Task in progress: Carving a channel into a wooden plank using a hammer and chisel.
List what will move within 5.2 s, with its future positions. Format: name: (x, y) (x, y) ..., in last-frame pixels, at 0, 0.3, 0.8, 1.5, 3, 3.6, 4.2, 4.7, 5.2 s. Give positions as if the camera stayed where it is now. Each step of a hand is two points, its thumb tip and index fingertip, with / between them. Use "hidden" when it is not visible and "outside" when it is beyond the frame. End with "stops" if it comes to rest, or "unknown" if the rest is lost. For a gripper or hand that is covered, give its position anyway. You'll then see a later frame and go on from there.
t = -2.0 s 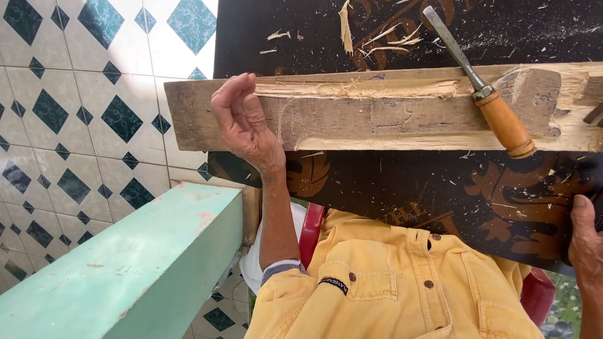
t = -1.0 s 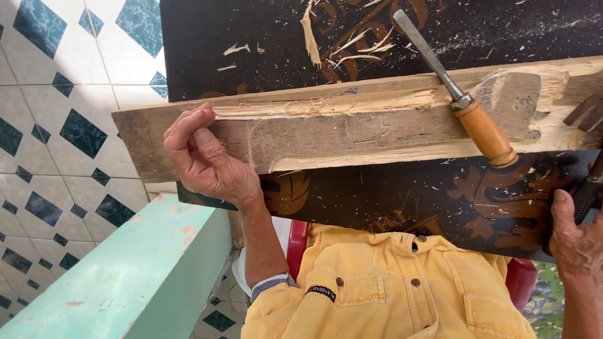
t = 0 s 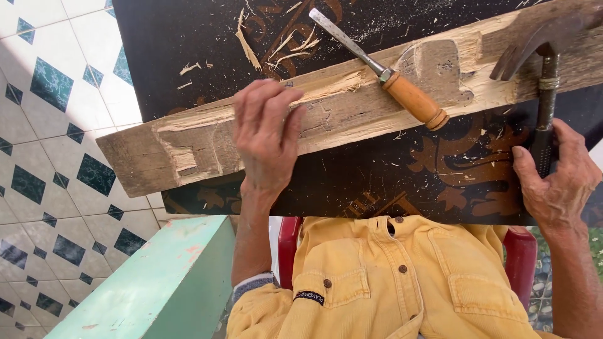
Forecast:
chisel with orange wooden handle: (385, 75) (385, 75) (385, 75) (385, 75) (385, 75) (385, 75) (385, 75) (467, 130) (458, 106)
left hand: (305, 106)/(298, 92) (354, 79)/(361, 69) (363, 75)/(361, 76) (353, 75)/(356, 78) (335, 87)/(346, 81) (333, 88)/(340, 92) (406, 104)/(438, 83) (506, 140)/(540, 153) (487, 91)/(552, 93)

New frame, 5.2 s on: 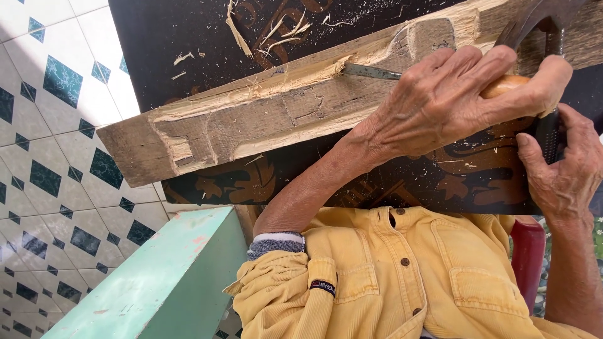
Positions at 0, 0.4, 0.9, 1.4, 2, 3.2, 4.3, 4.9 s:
chisel with orange wooden handle: (443, 82) (446, 35) (458, 22) (446, 28) (443, 27) (431, 27) (427, 25) (424, 27)
claw hammer with black grip: (550, 118) (550, 118) (580, 80) (579, 109) (553, 101) outside (577, 85) (527, 94)
left hand: (481, 68)/(551, 67) (482, 11)/outside (495, 12)/outside (491, 9)/outside outside (478, 4)/outside outside outside
right hand: (522, 135)/(558, 108) (522, 130)/(556, 104) (532, 104)/(552, 84) (570, 96)/(551, 88) (568, 101)/(552, 89) outside/(597, 71) (591, 82)/(573, 67) (543, 91)/(525, 83)

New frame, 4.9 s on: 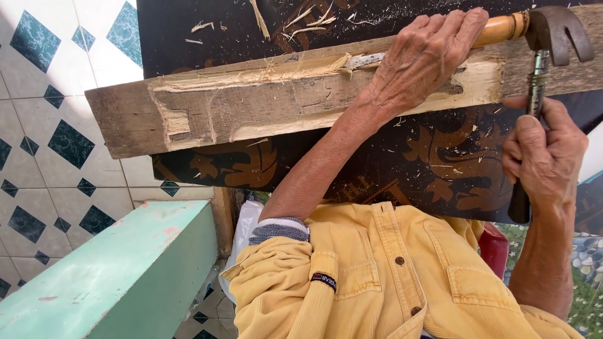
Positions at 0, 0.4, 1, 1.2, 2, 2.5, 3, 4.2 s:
chisel with orange wooden handle: (437, 43) (434, 44) (425, 43) (422, 46) (420, 47) (426, 44) (428, 43) (422, 45)
claw hammer with black grip: (535, 99) (537, 98) outside (561, 99) (572, 102) (565, 137) (550, 94) (551, 94)
left hand: (473, 30)/(475, 12) (470, 34)/(473, 10) (466, 42)/(465, 15) (471, 48)/(464, 15) (467, 48)/(462, 13) (475, 39)/(469, 10) (468, 32)/(468, 11) (455, 27)/(465, 9)
right hand: (523, 113)/(508, 106) (525, 113)/(511, 105) outside (564, 100)/(540, 111) (569, 104)/(548, 115) (584, 104)/(561, 109) (554, 99)/(535, 111) (551, 98)/(532, 110)

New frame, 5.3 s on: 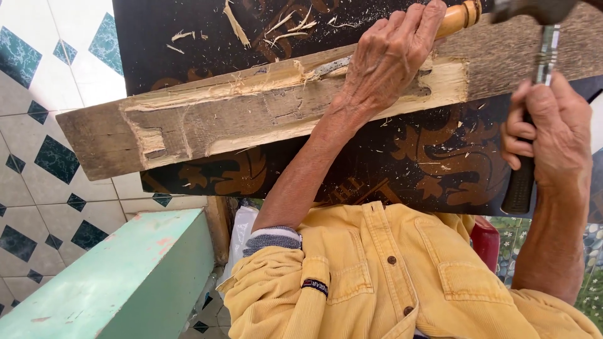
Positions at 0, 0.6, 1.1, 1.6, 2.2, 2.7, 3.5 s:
claw hammer with black grip: (541, 83) (524, 78) (544, 97) (541, 130) (556, 78) (548, 126) (512, 87)
left hand: (427, 23)/(433, 1) (423, 19)/outside (422, 12)/outside (422, 11)/outside (420, 19)/outside (423, 13)/outside (422, 10)/outside
right hand: (535, 81)/(521, 97) (530, 78)/(516, 94) (545, 83)/(529, 92) (553, 76)/(545, 96) (555, 72)/(536, 88) (557, 87)/(544, 94) (494, 96)/(493, 98)

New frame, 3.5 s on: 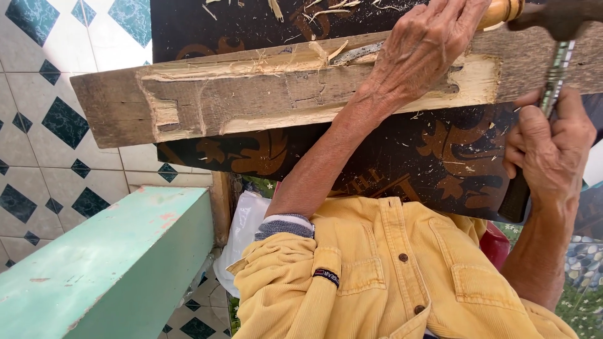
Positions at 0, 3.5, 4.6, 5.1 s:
claw hammer with black grip: (550, 96) (535, 169) (538, 110) (538, 109)
left hand: (465, 7)/outside (287, 93)/(274, 67) (336, 56)/(329, 58) (335, 56)/(327, 59)
right hand: (530, 103)/(527, 105) (540, 113)/(530, 140) (521, 112)/(544, 93) (523, 113)/(548, 93)

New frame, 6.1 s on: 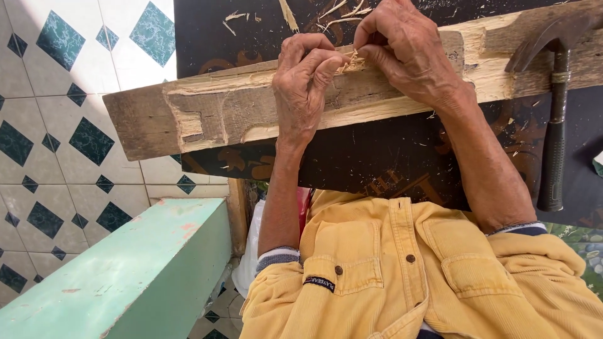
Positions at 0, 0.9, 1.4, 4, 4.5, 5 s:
left hand: (339, 58)/(342, 58) (306, 57)/(316, 29) (305, 61)/(319, 34) (339, 41)/(336, 33) (338, 46)/(337, 47) (337, 44)/(338, 44)
right hand: (361, 44)/(361, 43) (334, 64)/(344, 52) (331, 53)/(342, 53) unknown

